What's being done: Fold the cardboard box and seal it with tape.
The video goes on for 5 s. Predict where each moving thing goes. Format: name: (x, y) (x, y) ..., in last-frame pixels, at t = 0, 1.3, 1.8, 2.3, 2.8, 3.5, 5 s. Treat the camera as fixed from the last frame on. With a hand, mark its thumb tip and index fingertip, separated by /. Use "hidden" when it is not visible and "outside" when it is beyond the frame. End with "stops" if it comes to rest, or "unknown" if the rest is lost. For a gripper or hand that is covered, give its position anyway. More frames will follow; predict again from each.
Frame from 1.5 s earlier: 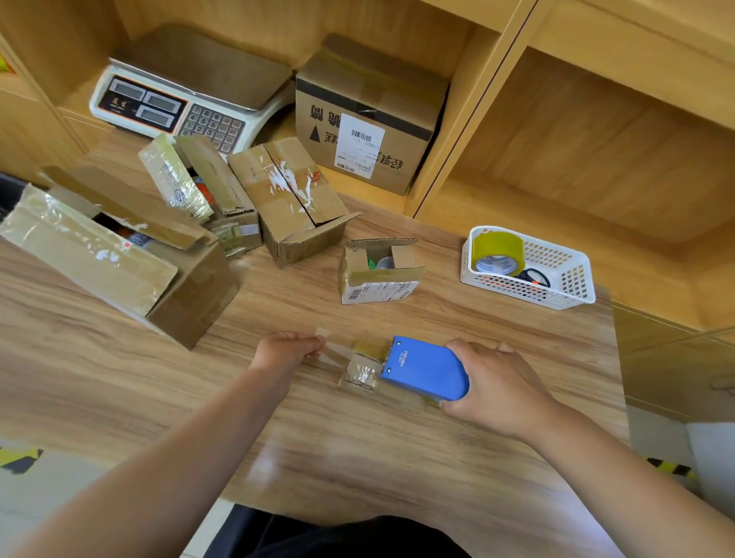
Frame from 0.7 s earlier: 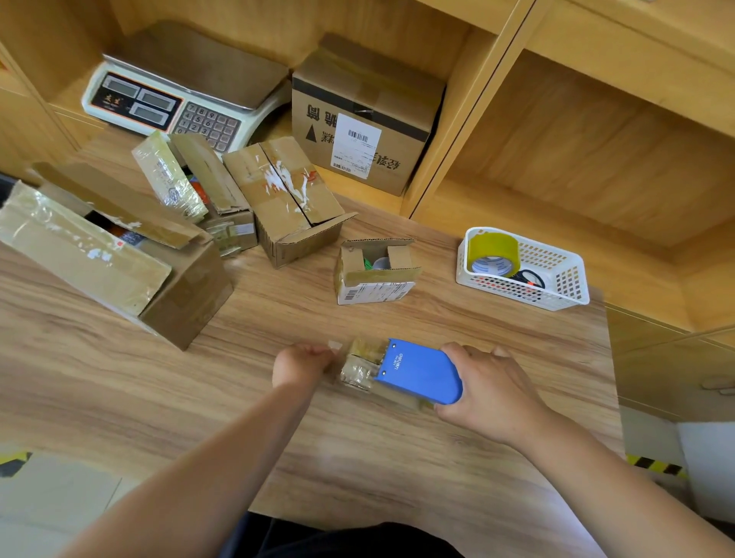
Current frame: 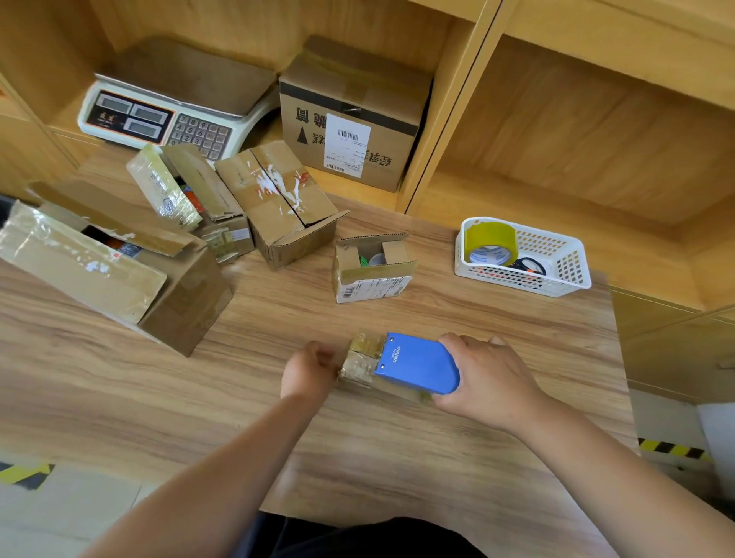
small taped cardboard box: (367, 365) (390, 371) (399, 371) (402, 372) (385, 366) (377, 381) (378, 378)
blue tape dispenser: (418, 362) (454, 371) (498, 395) (472, 393) (469, 394) (419, 378) (482, 396)
left hand: (335, 368)/(335, 353) (377, 388)/(388, 329) (378, 389)/(387, 328) (382, 389)/(391, 323) (427, 392)/(438, 338) (370, 411)/(380, 335) (357, 405)/(374, 333)
right hand: (432, 387)/(437, 350) (473, 399)/(478, 364) (520, 424)/(515, 391) (493, 418)/(490, 388) (489, 419)/(489, 388) (442, 403)/(448, 369) (497, 426)/(496, 388)

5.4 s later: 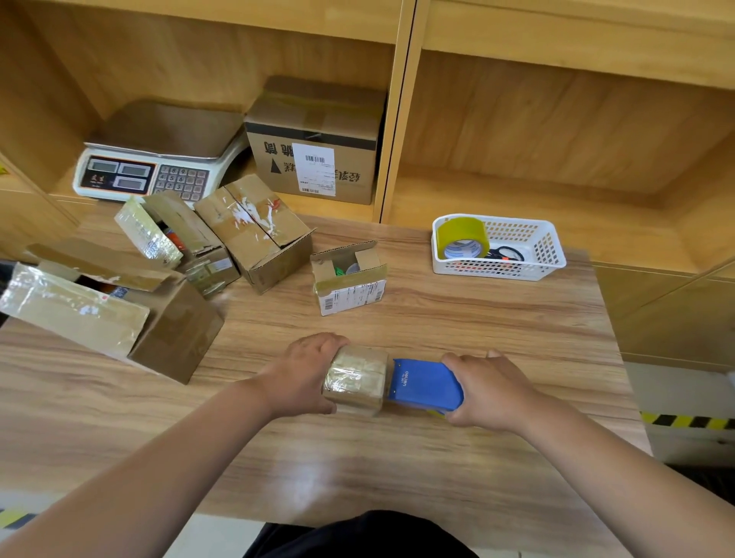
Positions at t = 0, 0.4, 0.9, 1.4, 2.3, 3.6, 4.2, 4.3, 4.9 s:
small taped cardboard box: (356, 379) (373, 385) (357, 391) (348, 395) (360, 395) (349, 393) (364, 398) (359, 396) (354, 409)
blue tape dispenser: (426, 384) (422, 386) (400, 382) (373, 385) (464, 418) (433, 420) (415, 390) (403, 388) (379, 387)
left hand: (343, 405)/(349, 330) (377, 399)/(386, 337) (336, 417)/(348, 347) (337, 413)/(352, 337) (327, 417)/(346, 356) (383, 435)/(406, 367) (351, 419)/(371, 352) (344, 418)/(364, 352) (346, 419)/(357, 358)
right hand: (441, 407)/(445, 375) (442, 408)/(444, 376) (419, 411)/(427, 376) (395, 403)/(401, 373) (472, 449)/(485, 405) (455, 444)/(456, 413) (432, 422)/(446, 387) (421, 419)/(433, 384) (395, 416)/(412, 382)

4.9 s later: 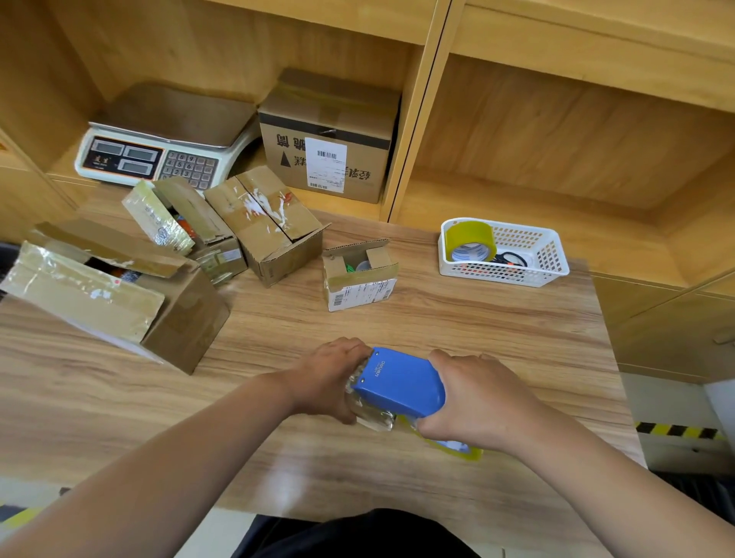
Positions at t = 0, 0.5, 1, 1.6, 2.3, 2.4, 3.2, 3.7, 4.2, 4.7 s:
small taped cardboard box: (367, 405) (377, 393) (377, 393) (383, 400) (365, 385) (352, 387) (366, 385) (372, 388) (358, 379) (349, 379)
blue tape dispenser: (401, 383) (469, 418) (473, 428) (434, 417) (415, 388) (396, 388) (427, 390) (453, 410) (446, 411) (467, 415)
left hand: (359, 415)/(371, 355) (360, 417)/(382, 353) (359, 418)/(381, 352) (374, 430)/(405, 350) (352, 403)/(368, 336) (337, 405)/(358, 343) (354, 410)/(362, 341) (358, 409)/(364, 340) (425, 401)/(419, 341) (414, 380)/(417, 386)
right hand: (417, 412)/(434, 380) (478, 454)/(483, 407) (489, 460)/(495, 425) (455, 443)/(453, 406) (440, 416)/(444, 379) (420, 414)/(425, 378) (448, 416)/(455, 386) (480, 431)/(481, 406) (477, 427)/(472, 398) (479, 449)/(497, 408)

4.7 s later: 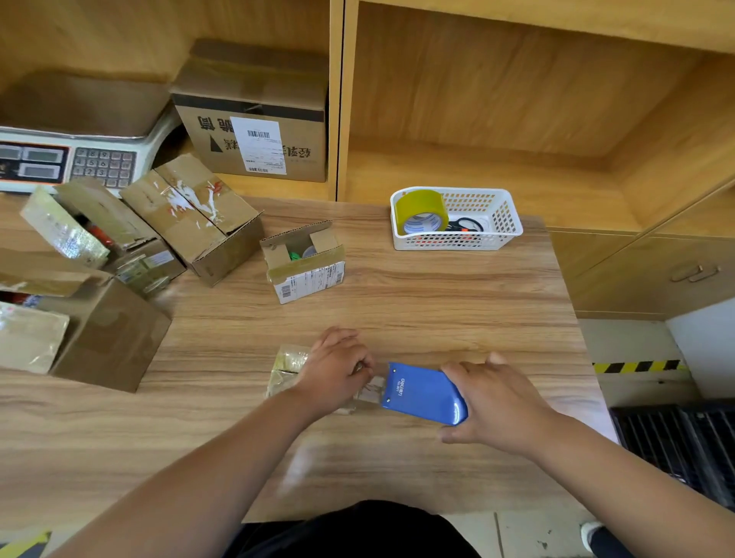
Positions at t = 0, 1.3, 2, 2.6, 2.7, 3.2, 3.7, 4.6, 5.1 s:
small taped cardboard box: (299, 374) (298, 375) (301, 368) (314, 370) (324, 370) (327, 368) (327, 365) (307, 369) (310, 373)
blue tape dispenser: (424, 394) (435, 363) (445, 339) stops
left hand: (368, 365)/(370, 371) (363, 357)/(362, 369) (349, 349)/(361, 350) (355, 355)/(347, 313) (344, 352)/(323, 306) (329, 345)/(320, 313) (320, 343)/(317, 311) (297, 347)/(276, 338) (272, 350)/(278, 330)
right hand: (433, 429)/(450, 384) (443, 415)/(468, 361) (422, 360)/(435, 344) (363, 358)/(361, 366) (362, 360)/(361, 366) (369, 366)/(368, 353) (352, 361)/(362, 343) (312, 347)/(331, 334) (337, 348)/(327, 333)

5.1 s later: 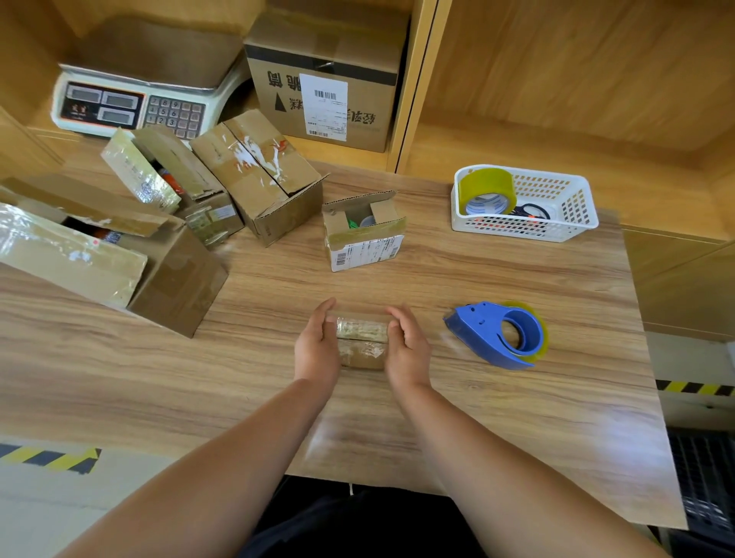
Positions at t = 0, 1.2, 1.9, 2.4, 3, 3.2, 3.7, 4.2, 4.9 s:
small taped cardboard box: (362, 343) (365, 337) (357, 339) (367, 334) (379, 321) (376, 323) (376, 324) (381, 326) (379, 335)
left hand: (327, 315)/(334, 296) (333, 307)/(327, 312) (341, 300)/(344, 298) (367, 315)/(361, 285) (378, 345)/(364, 279) (378, 357)/(371, 281) (379, 325)/(380, 289) (366, 319)/(359, 278) (363, 343)/(374, 330)
right hand: (391, 322)/(382, 306) (369, 351)/(385, 330) (354, 344)/(350, 290) (372, 307)/(385, 300) (376, 340)/(398, 280) (373, 352)/(388, 276) (375, 335)/(388, 294) (371, 320)/(388, 293) (371, 298)/(399, 309)

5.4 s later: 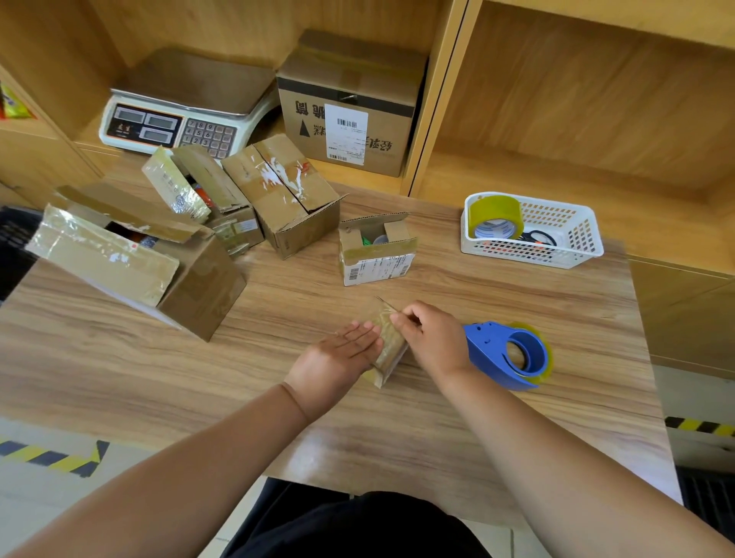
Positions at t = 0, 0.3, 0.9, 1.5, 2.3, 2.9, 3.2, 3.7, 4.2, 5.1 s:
small taped cardboard box: (385, 343) (384, 327) (392, 332) (387, 336) (384, 343) (386, 342) (385, 342) (387, 341) (388, 341) (379, 327)
left hand: (364, 350)/(379, 338) (373, 357)/(380, 334) (363, 359)/(368, 342) (371, 369)/(363, 350) (368, 375)/(367, 344) (356, 351)/(360, 337) (338, 352)/(359, 339) (378, 342)/(349, 309) (350, 310)/(351, 322) (360, 309)/(363, 290)
right hand: (393, 311)/(404, 329) (400, 308)/(407, 315) (372, 365)/(370, 354) (395, 327)/(407, 306) (391, 311)/(415, 318) (407, 322)/(418, 329) (409, 325)/(417, 329) (408, 322)/(421, 327) (417, 317)/(420, 338) (375, 342)/(376, 334)

